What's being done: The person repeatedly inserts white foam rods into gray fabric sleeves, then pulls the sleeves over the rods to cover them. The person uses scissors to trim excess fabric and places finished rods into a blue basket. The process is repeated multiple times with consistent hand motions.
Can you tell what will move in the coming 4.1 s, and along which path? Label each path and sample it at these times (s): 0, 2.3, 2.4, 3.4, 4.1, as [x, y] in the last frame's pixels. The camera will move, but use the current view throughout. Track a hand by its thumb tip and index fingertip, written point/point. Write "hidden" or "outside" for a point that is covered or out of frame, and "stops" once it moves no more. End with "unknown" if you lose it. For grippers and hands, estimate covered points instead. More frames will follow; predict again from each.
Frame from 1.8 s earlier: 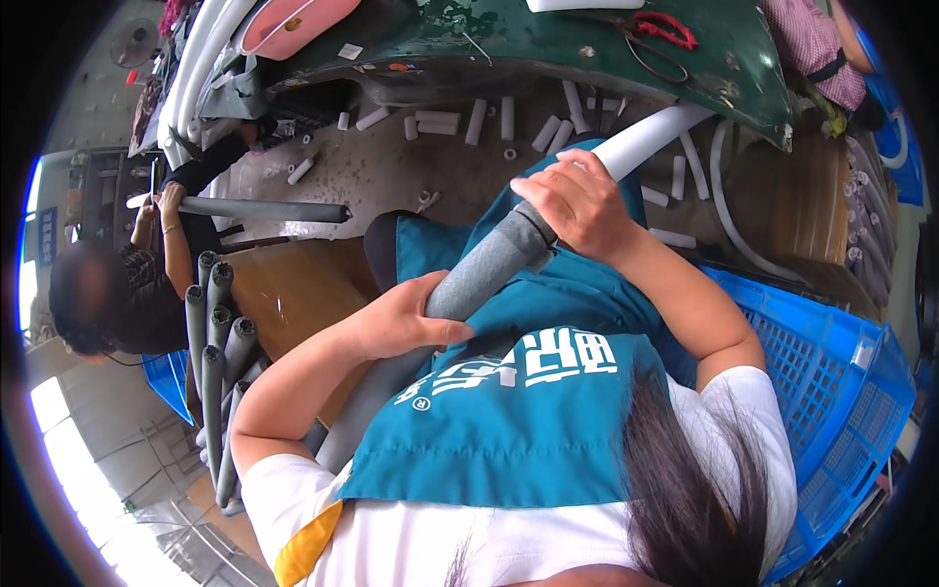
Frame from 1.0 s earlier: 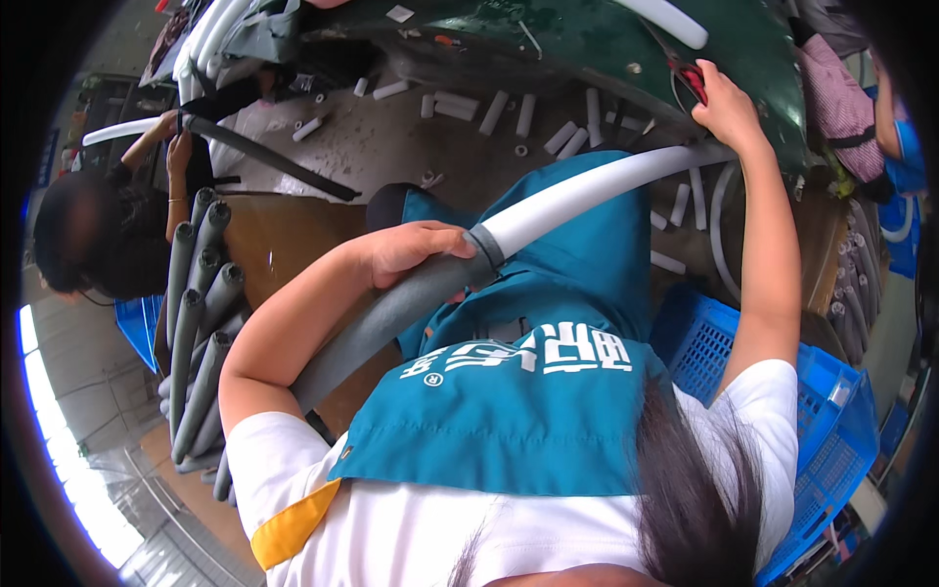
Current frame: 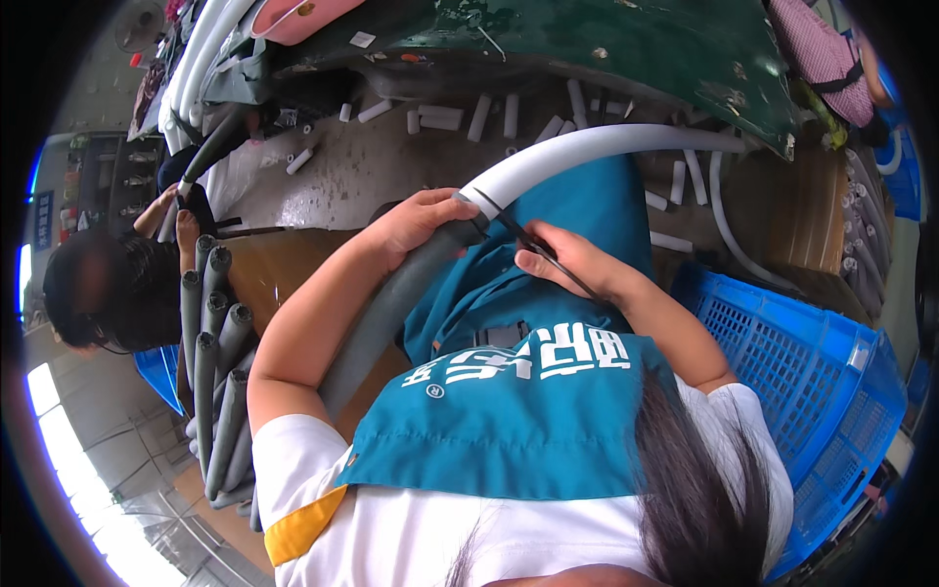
gray-sleeved foam rod: [399, 293] [415, 319] [417, 311] [285, 287] [278, 303]
red-handled scissors: [536, 247] [639, 32] stops
white foam rod: [594, 144] [724, 198] stops
left hand: [476, 204]/[476, 202] [505, 267]/[506, 250] [506, 261]/[505, 245] [345, 281]/[328, 222] [344, 296]/[331, 247]
right hand: [516, 255]/[523, 249] [498, 197]/[487, 194] [505, 186]/[496, 182] [497, 142]/[493, 128] [479, 226]/[458, 208]

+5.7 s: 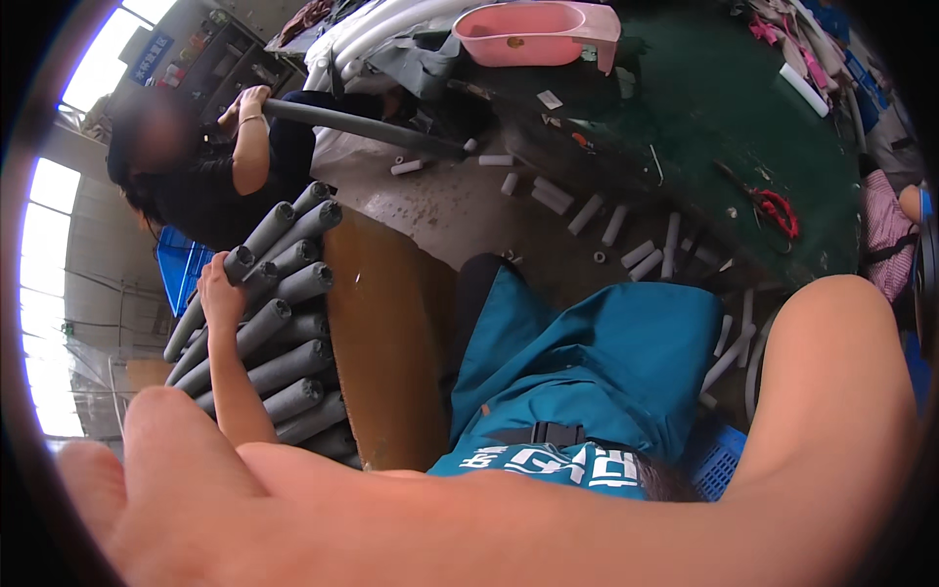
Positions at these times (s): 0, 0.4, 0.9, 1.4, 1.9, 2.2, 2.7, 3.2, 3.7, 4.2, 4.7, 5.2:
gray-sleeved foam rod: [202, 302] [243, 256] stops
white foam rod: [783, 365] [783, 365] [783, 365] [783, 365] [783, 365] [794, 369] [805, 373] [864, 422] [536, 339] [626, 301] [644, 268] [645, 255]
gray fabric sleeve: hidden hidden hidden hidden hidden hidden hidden hidden [416, 62] [416, 62] [425, 52] outside
left hand: [231, 282]/[226, 254] [223, 250]/[225, 222] [681, 198]/[713, 183] [680, 207]/[709, 185] [670, 197]/[694, 168] [673, 207]/[696, 175] [668, 213]/[697, 193] [715, 339]/[763, 248] [660, 361]/[676, 286] [468, 81]/[436, 65] [421, 53]/[422, 55] [519, 39]/[539, 24]
right hand: [416, 526]/[345, 490] [741, 203]/[741, 185] [766, 240]/[769, 221] [676, 364]/[687, 360] [667, 380]/[672, 387] [673, 382]/[676, 387] [663, 378]/[679, 397] [688, 373]/[717, 354] [653, 338]/[700, 303] [682, 348]/[716, 337] [668, 342]/[698, 322] [650, 319]/[674, 264]

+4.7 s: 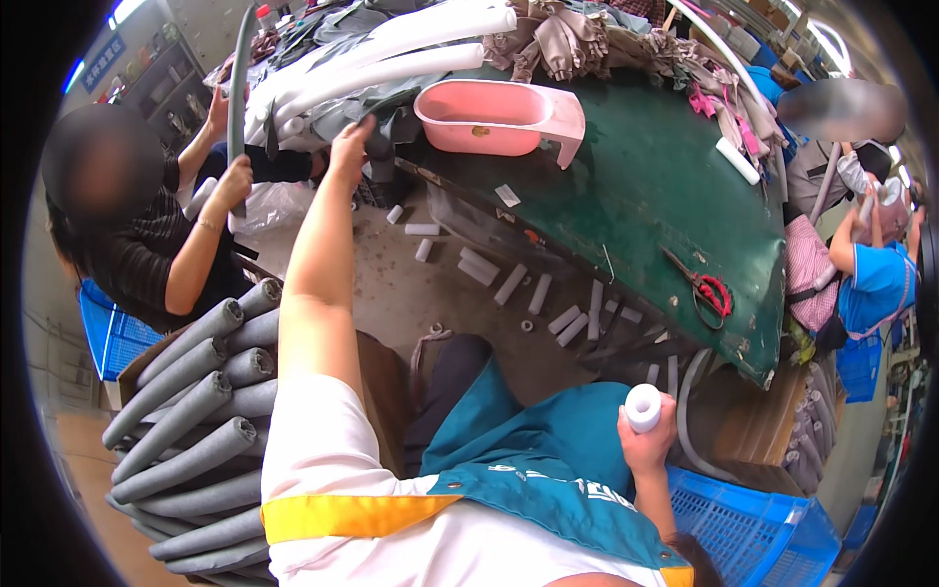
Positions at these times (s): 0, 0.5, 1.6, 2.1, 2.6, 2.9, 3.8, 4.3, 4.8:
white foam rod: [643, 411] [632, 388] [622, 502] stops
gray fabric sleeve: [370, 120] [549, 112] [614, 410] [593, 421] [582, 404] [575, 410] [568, 395] [569, 391] [586, 384]
left hand: [364, 120]/[363, 121] [508, 148]/[529, 130] [575, 402]/[588, 385] [581, 420]/[581, 418] [571, 397]/[568, 393] [557, 403]/[550, 402] [549, 407]/[545, 396] [552, 399]/[548, 395] [558, 416]/[557, 381]
right hand: [621, 416]/[648, 398] [612, 409]/[634, 365] [609, 426]/[579, 435] [586, 417]/[590, 411] [587, 410]/[586, 400] [569, 412]/[572, 409] [565, 409]/[569, 403] [558, 401]/[564, 396] [573, 392]/[583, 398]

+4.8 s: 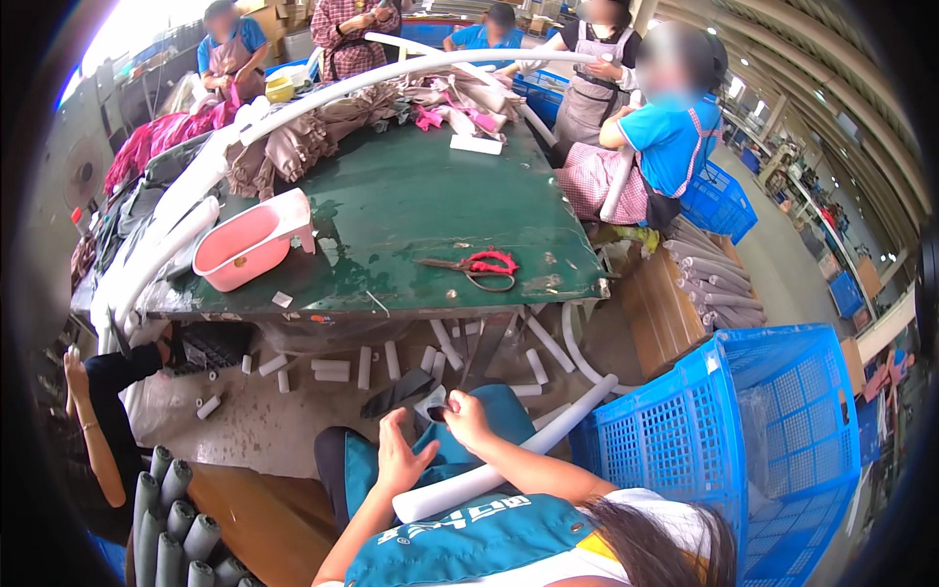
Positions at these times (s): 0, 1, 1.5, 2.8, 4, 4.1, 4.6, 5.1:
white foam rod: [516, 458] [450, 421] [456, 440] [451, 443] [438, 452] [432, 449] [396, 445] [408, 447]
gray fabric sleeve: [428, 404] [381, 414] [393, 423] [371, 406] [333, 401] [329, 400] [278, 383] [298, 387]
left hand: [431, 443]/[406, 416] [395, 418]/[370, 380] [402, 429]/[394, 386] [387, 414]/[402, 392] [377, 407]/[389, 402] [362, 403]/[379, 396] [315, 384]/[321, 378] [337, 390]/[345, 387]
right hand: [437, 418]/[446, 416] [412, 427]/[404, 392] [414, 442]/[399, 413] [400, 419]/[400, 402] [407, 447]/[421, 441] [406, 443]/[421, 438] [406, 452]/[414, 436] [402, 449]/[417, 447]

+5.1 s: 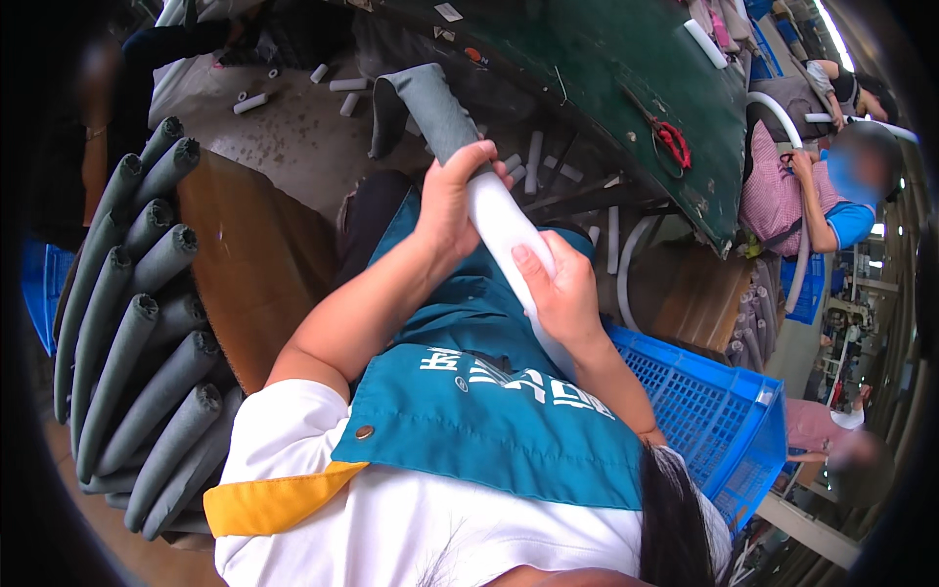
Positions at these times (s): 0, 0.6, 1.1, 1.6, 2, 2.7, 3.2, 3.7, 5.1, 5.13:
white foam rod: [516, 252] [513, 230] [512, 205] [513, 217] [479, 243] [524, 269] [530, 277] [531, 276] [531, 298] [533, 299]
gray fabric sleeve: [430, 106] [417, 94] [394, 123] [456, 70] [405, 114] [458, 129] [458, 136] [453, 119] [463, 165] [463, 165]
left hand: [484, 138]/[485, 141] [504, 150]/[499, 147] [464, 126]/[463, 130] [516, 161]/[516, 136] [390, 35]/[416, 33] [436, 40]/[468, 47] [424, 34]/[463, 36] [426, 29]/[476, 33] [439, 71]/[465, 73] [440, 73]/[466, 74]
right hand: [518, 252]/[522, 257] [515, 221]/[512, 230] [516, 209]/[515, 213] [513, 195]/[516, 183] [486, 253]/[492, 243] [524, 266]/[524, 254] [535, 271]/[531, 257] [533, 273]/[525, 259] [524, 297]/[515, 269] [520, 303]/[512, 267]

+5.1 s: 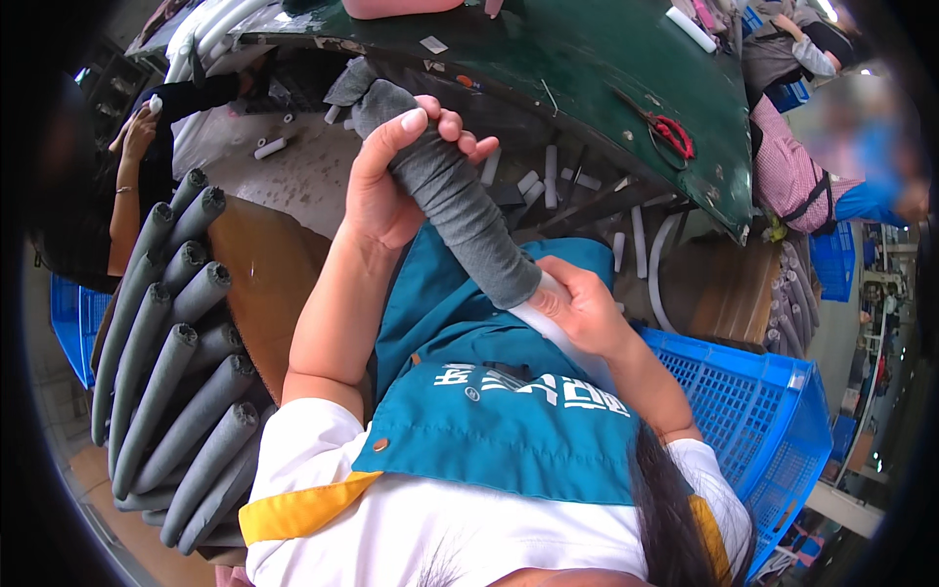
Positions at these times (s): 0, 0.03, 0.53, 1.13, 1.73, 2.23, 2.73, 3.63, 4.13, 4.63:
white foam rod: [528, 301] [530, 302] [514, 296] [523, 295] [495, 309] [512, 304] [525, 249] [579, 219] [549, 224] [561, 221]
gray fabric sleeve: [445, 188] [444, 188] [389, 175] [448, 186] [360, 226] [407, 187] [440, 101] [442, 182] [377, 209] [459, 193]
left hand: [407, 109]/[434, 105] [408, 112]/[433, 107] [271, 49]/[293, 81] [385, 66]/[408, 90] [227, 139]/[265, 169] [343, 104]/[351, 74] [558, 219]/[530, 164] [385, 176]/[391, 138] [255, 234]/[258, 198] [499, 217]/[485, 158]
right hand: [528, 302]/[520, 277] [525, 308]/[518, 276] [477, 333]/[477, 273] [488, 320]/[494, 265] [470, 344]/[487, 295] [492, 326]/[502, 291] [500, 294]/[507, 250] [576, 251]/[589, 211] [547, 236]/[561, 195] [500, 253]/[523, 172]

